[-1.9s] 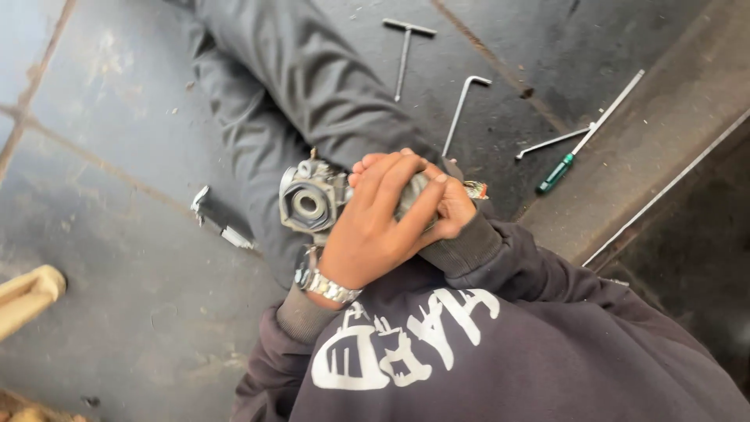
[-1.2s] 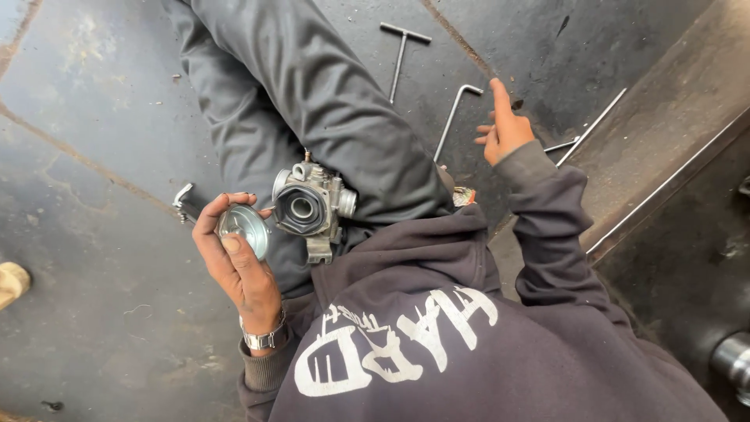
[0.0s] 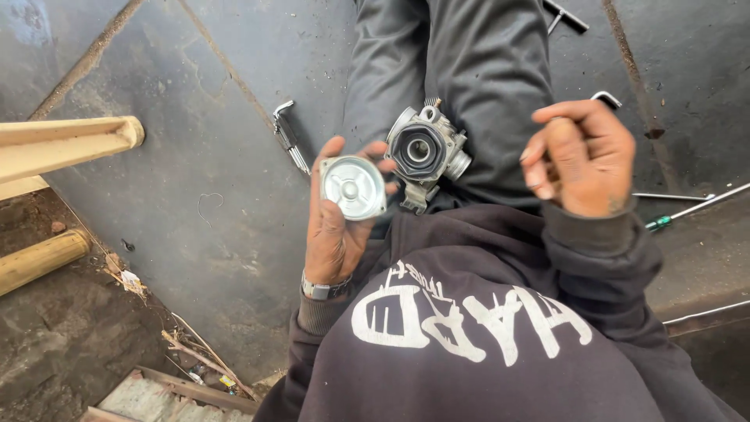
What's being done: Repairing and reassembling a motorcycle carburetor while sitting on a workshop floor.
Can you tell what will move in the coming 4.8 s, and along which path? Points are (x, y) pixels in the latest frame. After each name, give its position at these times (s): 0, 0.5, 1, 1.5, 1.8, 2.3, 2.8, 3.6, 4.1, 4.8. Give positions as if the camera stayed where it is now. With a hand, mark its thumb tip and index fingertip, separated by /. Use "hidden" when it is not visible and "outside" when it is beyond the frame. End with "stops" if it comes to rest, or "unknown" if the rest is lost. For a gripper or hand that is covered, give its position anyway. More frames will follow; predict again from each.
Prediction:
metal carburetor body: (424, 152) (424, 152) (424, 152) (446, 154) (442, 155) (428, 157) (427, 151) (425, 157) (431, 157) (431, 150)
round metal carburetor cap: (353, 188) (367, 188) (372, 170) (435, 157) (429, 155) (418, 152) (417, 151) (421, 153) (435, 149) (432, 145)
small metal screw: hidden hidden hidden hidden (518, 123) (483, 137) (471, 137) (450, 138) (469, 140) (536, 119)
left hand: (331, 198)/(341, 137) (297, 170)/(387, 141) (382, 201)/(380, 131) (455, 186)/(434, 117) (451, 187)/(428, 115) (444, 214)/(401, 108) (427, 187)/(405, 115) (430, 188)/(400, 116) (393, 168)/(394, 140) (397, 162)/(397, 144)
right hand: (561, 119)/(549, 121) (510, 107)/(492, 108) (523, 115)/(504, 114) (521, 117)/(503, 118) (526, 118)/(498, 112) (492, 137)/(480, 129) (476, 144)/(473, 132) (458, 151)/(448, 140) (474, 146)/(475, 141) (548, 117)/(534, 108)

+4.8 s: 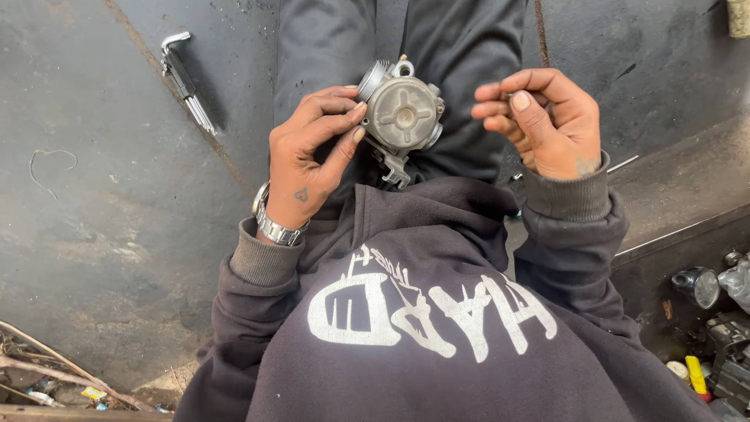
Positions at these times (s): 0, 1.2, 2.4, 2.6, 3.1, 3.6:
metal carburetor body: (400, 120) (375, 96) (373, 90) (377, 97) (395, 62) (422, 100)
round metal carburetor cap: (404, 114) (387, 97) (386, 93) (386, 109) (390, 99) (394, 88)
small metal screw: (507, 96) (350, 121) (353, 113) (356, 119) hidden hidden
left hand: (361, 131)/(364, 109) (348, 136)/(353, 120) (352, 134)/(351, 113) (354, 133)/(352, 111) (346, 117)/(351, 97) (374, 104)/(355, 96)
right hand: (520, 95)/(506, 84) (359, 143)/(350, 126) (360, 136)/(357, 121) (366, 142)/(358, 122) (366, 135)/(365, 112) (575, 121)/(593, 109)

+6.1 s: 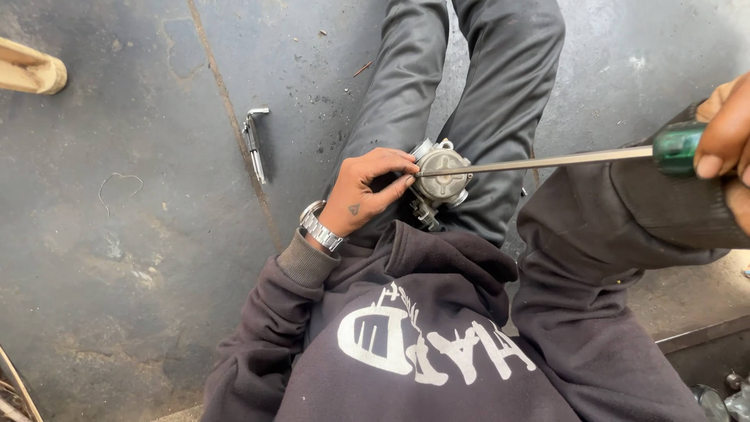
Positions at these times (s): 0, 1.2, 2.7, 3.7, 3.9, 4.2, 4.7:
metal carburetor body: (439, 183) (432, 188) (423, 176) (429, 168) (431, 163) (431, 162) (437, 176)
round metal carburetor cap: (443, 175) (433, 177) (431, 166) (435, 160) (435, 157) (436, 154) (440, 166)
long green-handled screwdriver: (586, 157) (453, 117) (544, 112) (550, 110) (547, 103) (506, 75) (540, 2)
small metal screw: (417, 175) hidden hidden (411, 162) (411, 159) (409, 156) hidden
left hand: (409, 181)/(414, 167) (405, 180)/(407, 163) (401, 177)/(406, 162) (405, 170)/(406, 156) (405, 168)/(407, 153) (404, 166)/(408, 150) (411, 173)/(411, 158)
right hand: (720, 172)/(733, 167) (416, 171)/(418, 146) (678, 47)/(659, 77) (747, 83)/(659, 76) (724, 111)/(620, 48) (490, 67)/(529, 17) (512, 86)/outside

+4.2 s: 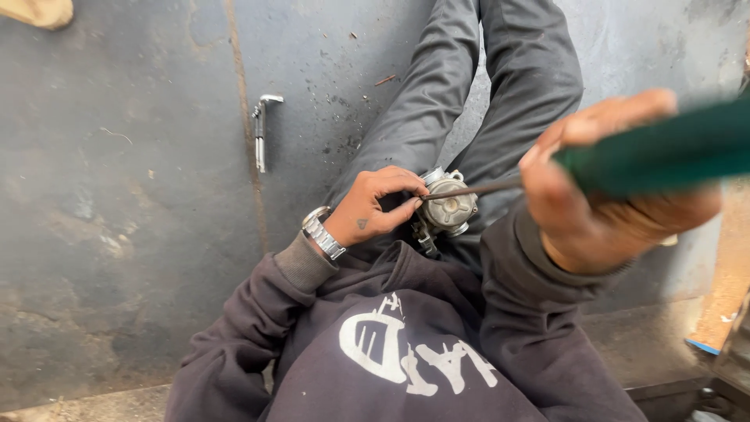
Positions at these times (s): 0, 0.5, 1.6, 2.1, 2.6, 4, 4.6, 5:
metal carburetor body: (443, 209) (443, 222) (436, 226) (429, 232) (438, 232) (423, 222) (419, 221) (412, 241)
round metal carburetor cap: (449, 203) (448, 213) (439, 215) (432, 220) (440, 218) (425, 208) stops
long green-handled screwdriver: (562, 171) (626, 163) (616, 191) (575, 113) (525, 142) (475, 154) (503, 132) (550, 124)
left hand: (416, 206)/(424, 192) (419, 213)/(423, 199) (412, 209)/(412, 198) (417, 214)/(420, 201) (415, 216)/(420, 202) (404, 213)/(403, 200) stops
right hand: (545, 157)/(586, 123) (599, 204)/outside (653, 256)/(547, 137) (515, 134)/(602, 3) (502, 191)/(546, 60) (461, 155)/(513, 22) (555, 100)/(582, 7) (484, 89)/(588, 106)

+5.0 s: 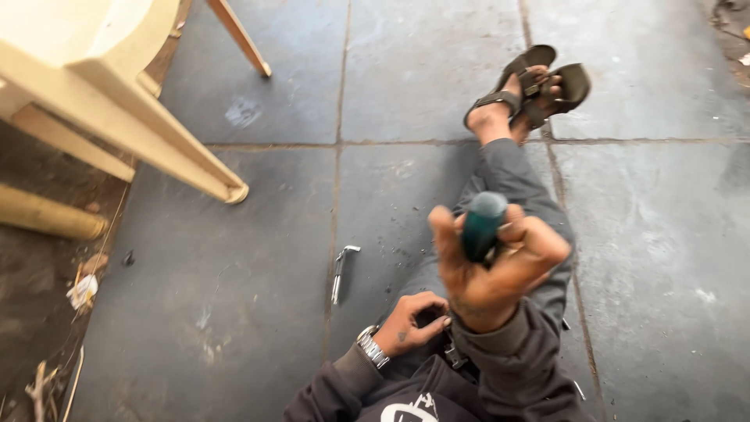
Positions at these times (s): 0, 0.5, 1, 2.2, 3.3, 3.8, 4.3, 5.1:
metal carburetor body: (455, 349) (477, 338) (472, 335) hidden (472, 367) (478, 321) (472, 336) (462, 361)
long green-handled screwdriver: (480, 232) (465, 255) (487, 265) (490, 251) (515, 275) outside (479, 307) (504, 278)
left hand: (447, 321)/(447, 308) (453, 323)/(454, 316) (453, 323)/(454, 314) (462, 321)/(463, 277) (447, 337)/(455, 329) (452, 334)/(457, 325) (448, 342)/(452, 325) (450, 332)/(455, 320)
right hand: (443, 215)/(498, 223) (451, 261)/(460, 228) (493, 270)/(499, 195) (470, 264)/(480, 214) (484, 304)/(490, 270) outside (432, 300)/(485, 264) (462, 279)/(486, 250)

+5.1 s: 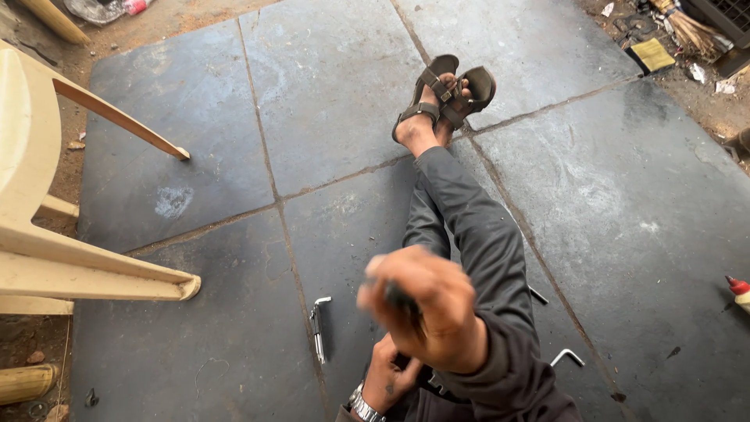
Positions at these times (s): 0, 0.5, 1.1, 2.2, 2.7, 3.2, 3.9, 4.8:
metal carburetor body: (431, 382) (449, 357) (449, 357) (433, 338) (434, 328) (451, 328) (448, 312) (450, 316)
round metal carburetor cap: hidden (446, 348) (446, 348) (427, 329) (430, 320) (451, 319) (459, 319) (461, 324)
long green-handled screwdriver: (402, 305) (385, 292) (405, 283) (389, 288) (386, 294) (473, 379) outside outside
left hand: (422, 352)/(422, 338) (419, 360)/(376, 308) (424, 313)/(408, 294) (424, 351)/(415, 329) (421, 358)/(414, 320) (441, 360)/(452, 299) (422, 331)/(448, 286) (425, 353)/(459, 294)
right hand: (369, 323)/(374, 290) (375, 325)/(364, 288) (366, 327)/(366, 287) (406, 284)/(377, 290) (411, 278)/(398, 249) unknown

